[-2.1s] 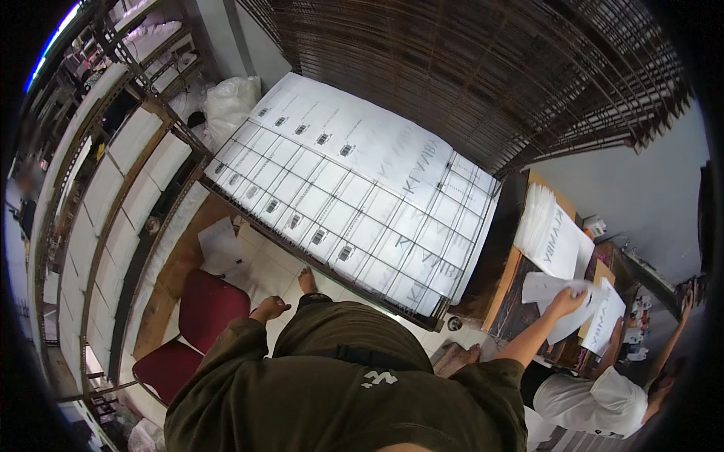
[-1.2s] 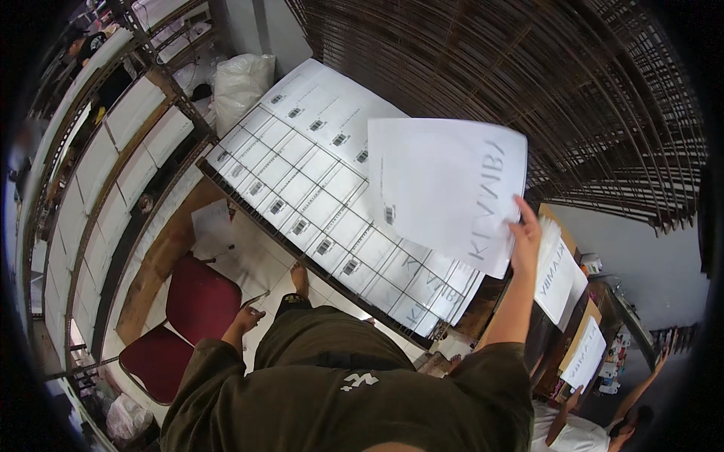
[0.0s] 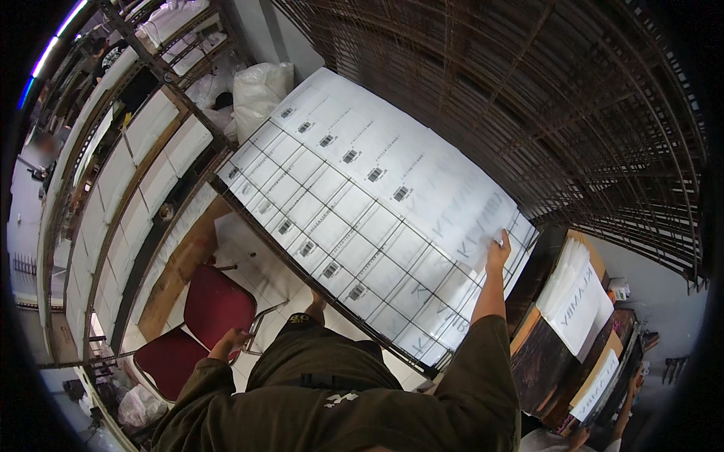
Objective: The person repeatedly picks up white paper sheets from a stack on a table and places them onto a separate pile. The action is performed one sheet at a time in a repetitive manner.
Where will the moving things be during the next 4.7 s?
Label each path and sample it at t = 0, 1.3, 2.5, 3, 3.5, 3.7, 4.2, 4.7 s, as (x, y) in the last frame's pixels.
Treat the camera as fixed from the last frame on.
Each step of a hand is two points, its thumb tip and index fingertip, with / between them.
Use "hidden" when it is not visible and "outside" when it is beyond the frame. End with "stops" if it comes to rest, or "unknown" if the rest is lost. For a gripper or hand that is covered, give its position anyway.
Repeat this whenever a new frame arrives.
white printed KLAMBY sheet: hidden (597, 397) (597, 397) (597, 397) (538, 364) (533, 360) (524, 374) (442, 365)
left hand: (252, 334)/(247, 337) (255, 333)/(252, 324) (251, 358)/(247, 353) (286, 349)/(277, 345) (257, 343)/(255, 337) (252, 318)/(248, 312) (252, 288)/(247, 283) (291, 306)/(285, 300)
right hand: (492, 240)/(504, 227) (374, 438)/(374, 431) (401, 437)/(396, 425) (536, 384)/(537, 382) (523, 373)/(525, 368) (531, 382)/(529, 379) (562, 365)/(571, 348) (506, 367)/(490, 336)

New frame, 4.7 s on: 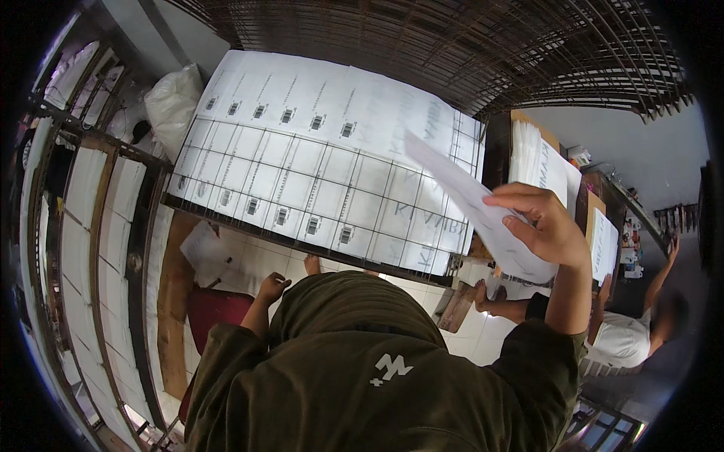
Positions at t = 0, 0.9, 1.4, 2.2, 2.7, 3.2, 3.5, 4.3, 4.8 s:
white printed KLAMBY sheet: (481, 212) (430, 139) stops
white printed KLAMBY sheet: hidden hidden hidden (618, 244) (618, 244) (618, 244) (618, 244) (533, 258) (472, 194)
left hand: (289, 283)/(281, 281) (310, 367)/(301, 370) (315, 354)/(302, 354) (348, 392)/(346, 371) (292, 348)/(307, 336) (293, 344)/(290, 320) (376, 351)/(377, 343) (296, 304)/(285, 302) (289, 299)/(288, 299)
right hand: (522, 221)/(496, 197) (473, 161)/(476, 148) (469, 157)/(471, 143) (500, 343)/(484, 329) (501, 393)/(497, 382) (468, 354)/(462, 342) (496, 303)/(480, 298) (548, 290)/(546, 289) (479, 177)/(465, 138)

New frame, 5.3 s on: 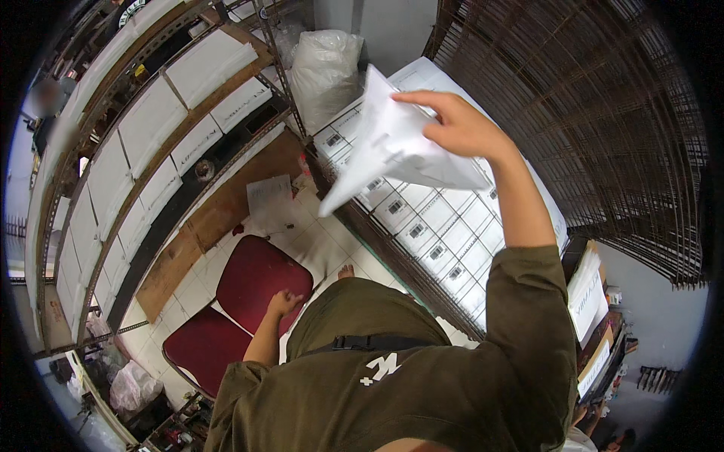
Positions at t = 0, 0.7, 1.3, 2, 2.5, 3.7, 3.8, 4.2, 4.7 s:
white printed KLAMBY sheet: (396, 147) (357, 109) (382, 154) stops
white printed KLAMBY sheet: hidden hidden hidden hidden (593, 340) (555, 346) (563, 340) (580, 339) (485, 237)
left hand: (302, 297)/(290, 300) (278, 298)/(272, 304) (273, 304)/(265, 309) (276, 299)/(268, 302) (296, 292)/(290, 286) (427, 319)/(409, 314) (453, 330)/(439, 326) (410, 309)/(405, 296) (301, 294)/(294, 291)
right hand: (433, 127)/(397, 99) (411, 161)/(426, 138) (419, 195)/(434, 175) (418, 199)/(432, 180) (459, 237)/(471, 226) (540, 374)/(537, 379) (560, 373)/(560, 376) (600, 317)/(612, 301) (498, 228)/(489, 182)

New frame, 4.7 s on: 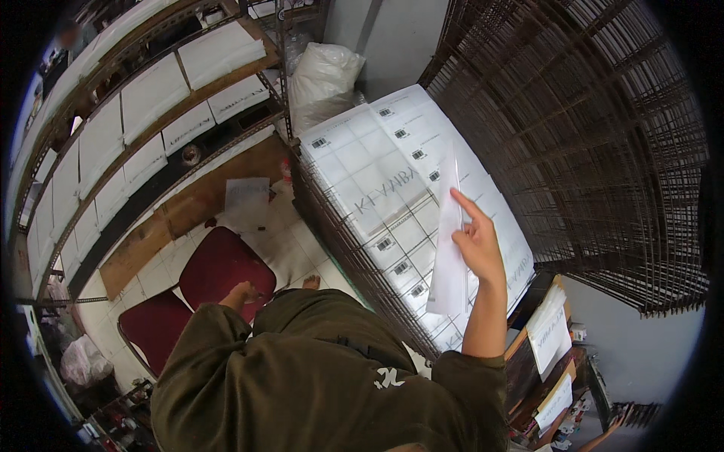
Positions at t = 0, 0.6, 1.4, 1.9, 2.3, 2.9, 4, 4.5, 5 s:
white printed KLAMBY sheet: (450, 237) (385, 189) (378, 186) (381, 192) stops
white printed KLAMBY sheet: hidden hidden hidden hidden (555, 405) (555, 405) (555, 405) (514, 380) (522, 321)
left hand: (262, 292)/(256, 289) (267, 282)/(259, 274) (258, 285)/(251, 281) (252, 289)/(248, 286) (294, 288)/(292, 279) (537, 308)/(550, 286) (314, 296)/(306, 284) (340, 313)/(330, 298) (315, 292)/(305, 283)
right hand: (464, 240)/(461, 195) (427, 237)/(443, 218) (413, 239)/(429, 221) (411, 242)/(425, 229) (437, 300)/(448, 291) (466, 388)/(474, 388) (512, 381)/(508, 376) (515, 391)/(516, 396) (548, 302)/(557, 280)

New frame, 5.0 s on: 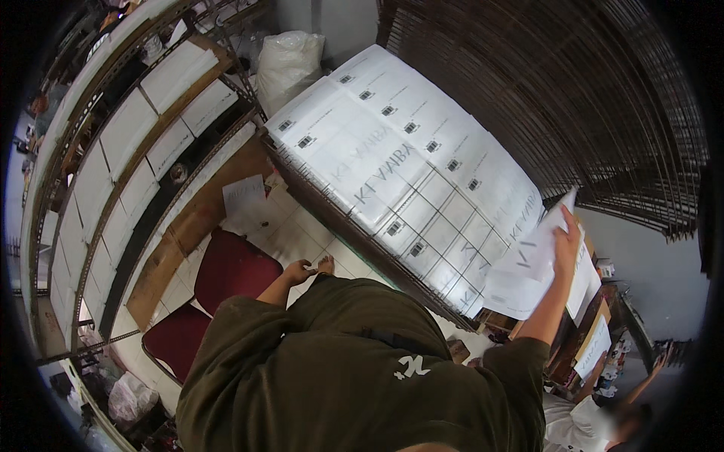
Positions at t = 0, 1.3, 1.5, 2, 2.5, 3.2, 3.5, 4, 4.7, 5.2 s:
white printed KLAMBY sheet: (534, 262) (381, 181) stops
white printed KLAMBY sheet: hidden hidden hidden hidden (593, 348) (593, 348) (593, 348) (593, 348) (535, 318) (562, 310)
left hand: (317, 272)/(308, 265) (244, 277)/(239, 279) (247, 274)/(241, 280) (251, 272)/(248, 274) (299, 257)/(295, 255) (333, 272)/(324, 269) (364, 282)/(356, 275) (353, 282)/(346, 273) (331, 288)/(324, 279) (322, 272)/(315, 268)
right hand: (558, 235)/(563, 209) (419, 222)/(434, 202) (418, 222)/(431, 202) (425, 225)/(440, 211) (461, 337)/(475, 332) (506, 344)/(518, 349) (505, 335)/(513, 336) (530, 333)/(532, 339) (537, 343)/(541, 345) (588, 281)/(596, 265)

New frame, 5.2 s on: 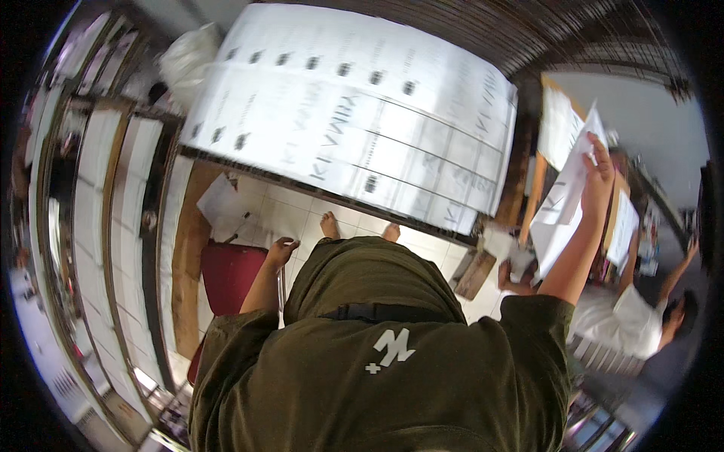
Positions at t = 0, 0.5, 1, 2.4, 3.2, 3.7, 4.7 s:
white printed KLAMBY sheet: (568, 198) (330, 78) (329, 130) (329, 141) stops
white printed KLAMBY sheet: hidden hidden hidden (625, 228) (625, 228) (625, 228) (514, 166)
left hand: (297, 243)/(292, 242) (274, 262)/(269, 264) (267, 250)/(263, 249) (264, 299)/(263, 299) (310, 236)/(304, 231) (317, 245)/(308, 237) (310, 253)/(301, 250)
right hand: (587, 160)/(592, 137) (340, 87)/(316, 19) (406, 151)/(412, 119) (397, 167)/(408, 144) (515, 242)/(521, 240) (559, 227)/(556, 227) (529, 124)/(530, 88)

